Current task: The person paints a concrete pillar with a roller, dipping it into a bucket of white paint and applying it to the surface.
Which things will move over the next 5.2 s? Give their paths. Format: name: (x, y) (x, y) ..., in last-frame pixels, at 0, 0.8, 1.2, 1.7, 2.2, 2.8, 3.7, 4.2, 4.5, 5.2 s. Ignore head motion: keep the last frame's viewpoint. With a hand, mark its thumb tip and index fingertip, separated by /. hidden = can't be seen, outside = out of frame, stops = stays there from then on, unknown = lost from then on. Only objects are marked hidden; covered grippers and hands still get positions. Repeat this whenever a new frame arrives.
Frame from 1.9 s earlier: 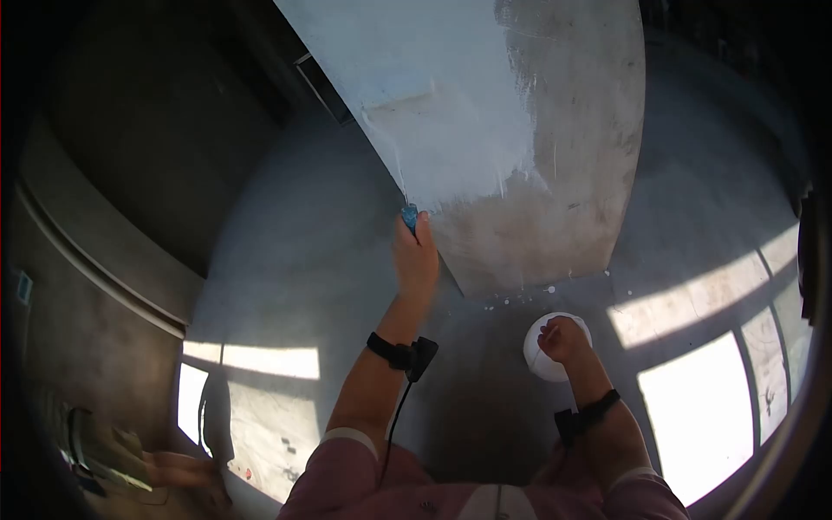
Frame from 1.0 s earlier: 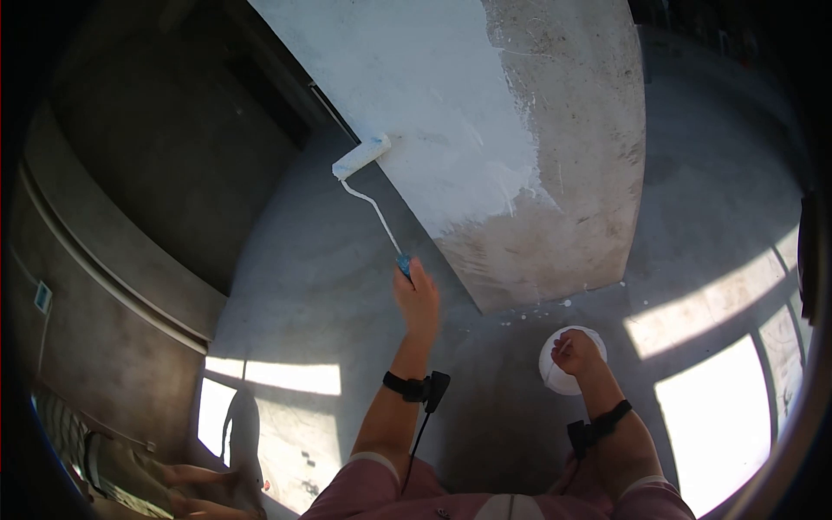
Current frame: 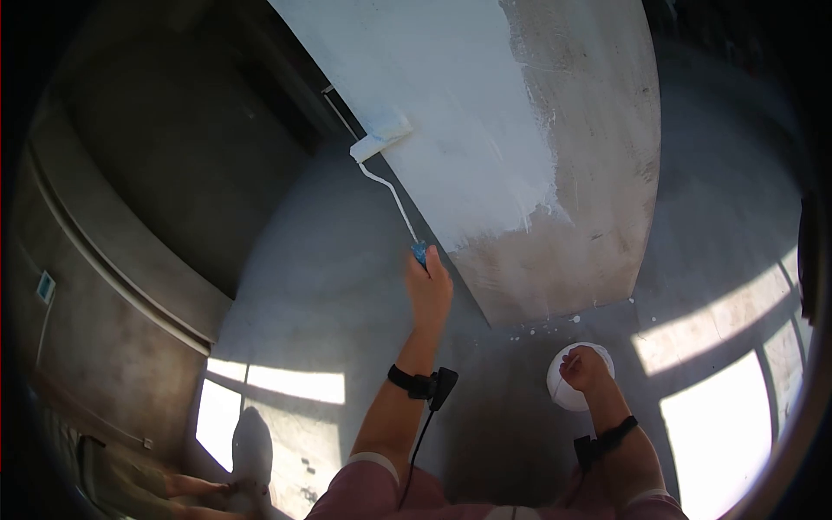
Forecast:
paint roller with blue handle: (390, 186) (375, 150) (370, 125) (440, 213) (423, 138) (473, 222) (498, 247) (509, 268) (510, 232) (528, 223)
left hand: (431, 246)/(435, 263) (417, 223)/(419, 236) (403, 196)/(405, 211) (471, 283)/(466, 291) (462, 216)/(457, 229) (499, 291)/(489, 297) (518, 310)/(509, 314) (525, 324)/(515, 328) (533, 299)/(524, 305) (544, 290)/(532, 296)

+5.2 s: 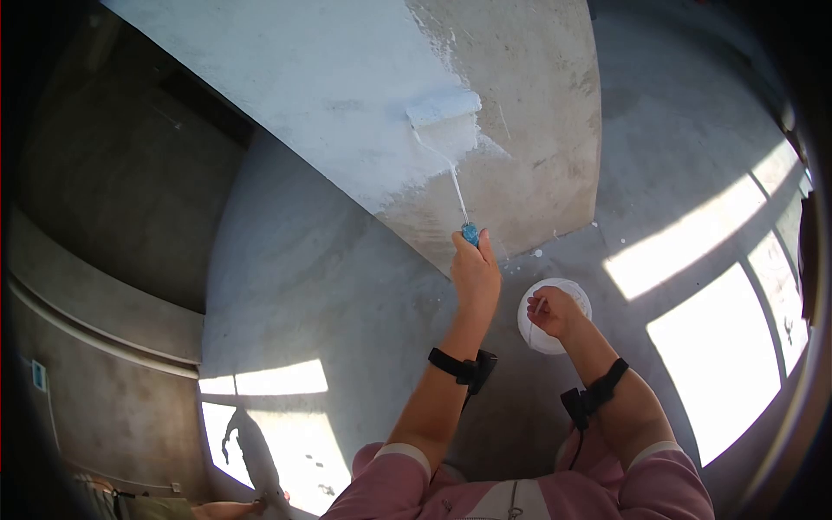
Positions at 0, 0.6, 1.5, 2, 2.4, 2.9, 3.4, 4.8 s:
paint roller with blue handle: (451, 164) (460, 187) (461, 216) (435, 224) (435, 225) (455, 234) (463, 230) (447, 189)
left hand: (484, 234)/(473, 243) (488, 254)/(478, 263) (479, 279)/(467, 287) (459, 283)/(451, 292) (471, 296)/(470, 304) (489, 325)/(467, 296) (483, 413)/(488, 389) (394, 392)/(390, 380)
right hand: (535, 294)/(534, 295) (536, 296)/(535, 297) (538, 299)/(537, 299) (550, 298)/(550, 300) (526, 292)/(533, 273) (461, 305)/(456, 301) (485, 286)/(481, 290) (464, 255)/(474, 262)

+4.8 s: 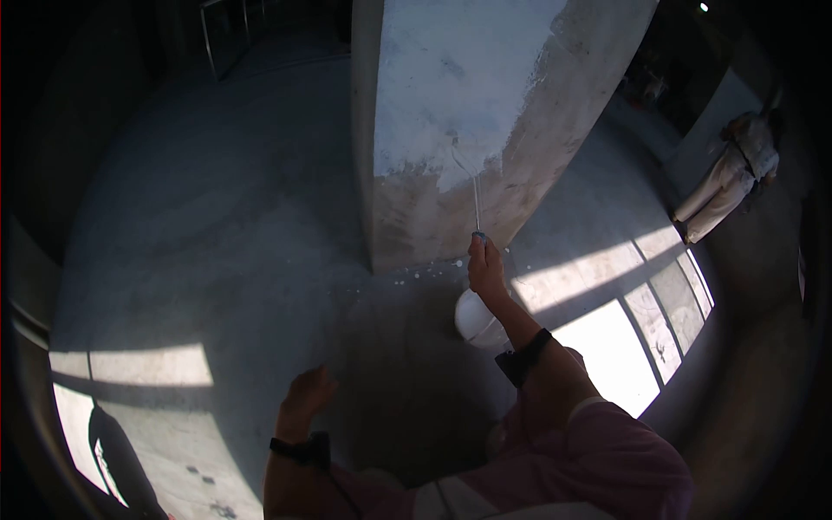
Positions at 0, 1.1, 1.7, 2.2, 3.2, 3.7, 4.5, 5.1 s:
paint roller with blue handle: (473, 178) (501, 145) (495, 172) (482, 212) (472, 226) (470, 219) (463, 216) (455, 213)
left hand: (336, 384)/(325, 371) (350, 375)/(339, 365) (360, 372)/(347, 360) (372, 366)/(361, 355) stops
right hand: (476, 237)/(471, 246) (500, 205)/(490, 226) (495, 228)/(490, 242) (486, 260)/(483, 277) (478, 269)/(475, 286) (470, 268)/(470, 283) (462, 270)/(462, 283) (455, 269)/(456, 281)

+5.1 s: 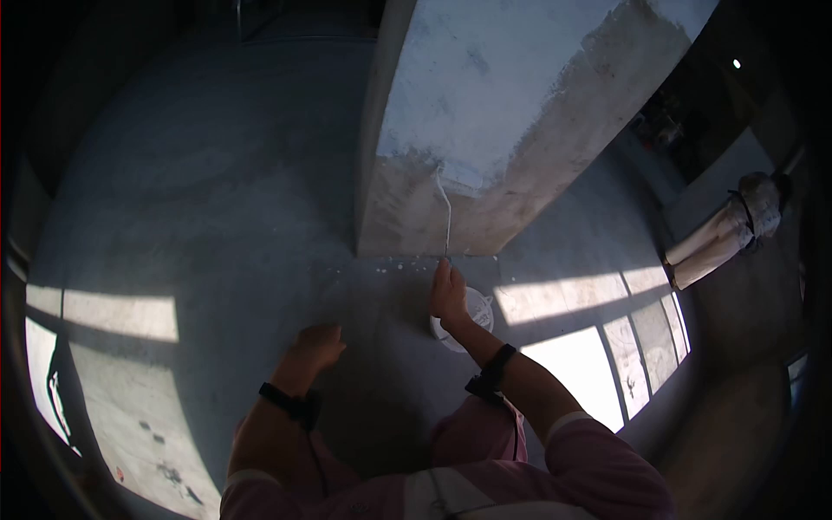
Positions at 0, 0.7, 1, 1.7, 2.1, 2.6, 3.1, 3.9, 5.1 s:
paint roller with blue handle: (450, 208) (431, 218) (445, 217) (427, 219) (435, 189) (435, 178) (429, 167) (422, 151) (404, 185)
left hand: (343, 346)/(334, 335) (413, 282)/(414, 282) (444, 269)/(443, 274) (427, 276)/(422, 284) (438, 246)/(426, 254) (439, 234)/(431, 242) (434, 232)/(428, 239) (419, 216)/(410, 230) (412, 244)/(414, 259)
right hand: (440, 263)/(439, 277) (427, 266)/(404, 280) (445, 260)/(443, 252) (542, 338)/(534, 318) (493, 360)/(485, 346) (489, 361)/(484, 346) (484, 362)/(478, 349) (478, 362)/(470, 351) (480, 367)/(474, 357)

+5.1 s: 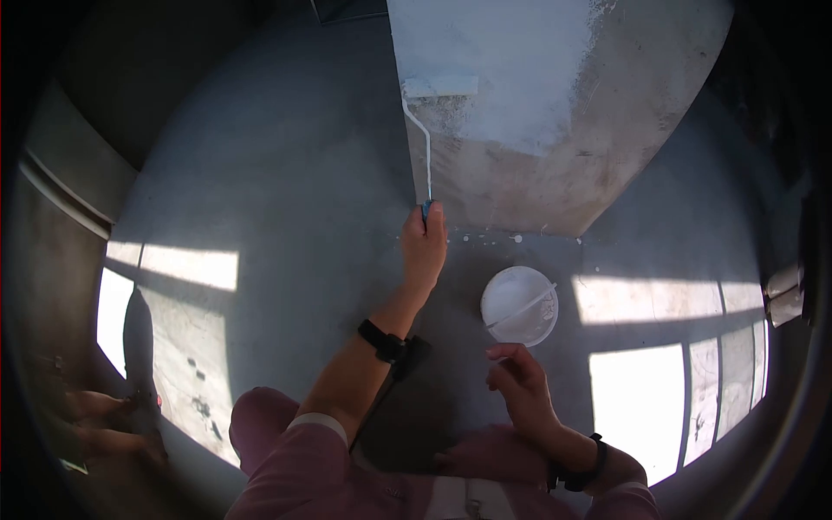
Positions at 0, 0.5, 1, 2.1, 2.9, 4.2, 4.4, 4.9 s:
paint roller with blue handle: (426, 134) (424, 158) (425, 175) (485, 271) (497, 304) (475, 278) (479, 278) (482, 272)
white plastic paint bucket: (520, 307) (520, 307) (520, 307) (520, 307) (523, 304) (504, 265) stops
left hand: (437, 204)/(441, 222) (433, 238)/(431, 237) (432, 244)/(424, 244) (437, 301)/(425, 288) (478, 313)/(464, 303) (446, 292)/(450, 312) (446, 296)/(452, 316) (441, 297)/(449, 317)
right hand: (494, 371)/(490, 356) (491, 374)/(489, 360) (489, 377)/(485, 363) (544, 329)/(542, 317) (526, 294)/(519, 291) (552, 274)/(543, 269) (554, 275)/(546, 271) (557, 279)/(549, 275)

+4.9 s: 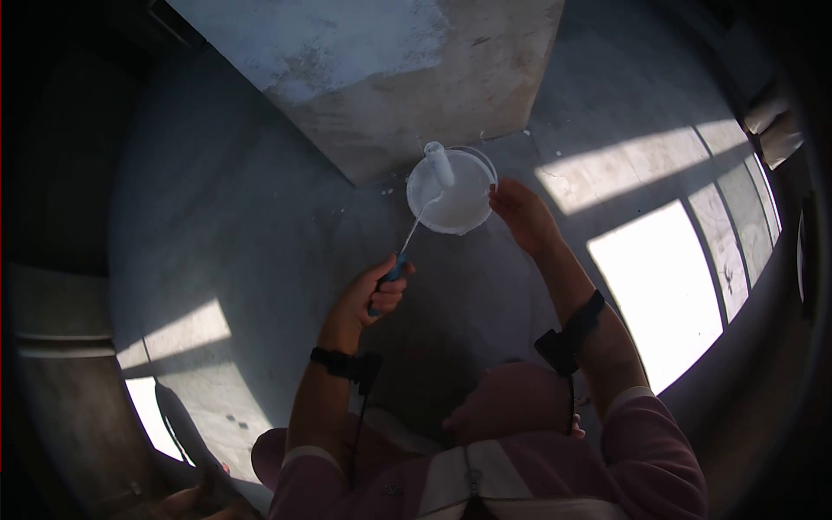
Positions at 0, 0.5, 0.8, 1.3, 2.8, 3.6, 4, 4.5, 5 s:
paint roller with blue handle: (422, 211) (421, 208) (421, 208) (417, 208) (345, 141) (323, 119) (278, 66) (252, 50) (321, 146)
left hand: (391, 255)/(409, 272) (388, 256)/(405, 272) (388, 255)/(406, 271) (392, 252)/(405, 269) (372, 199)/(364, 199) (361, 182)/(355, 185) (329, 134)/(328, 143) (314, 126)/(316, 136) (356, 200)/(350, 203)
right hand: (508, 183)/(498, 182) (508, 185)/(499, 182) (509, 186)/(498, 183) (508, 186)/(499, 184) (491, 364)/(482, 312) (471, 345)/(457, 313) (475, 350)/(463, 317) (483, 357)/(470, 328) (485, 357)/(471, 334)

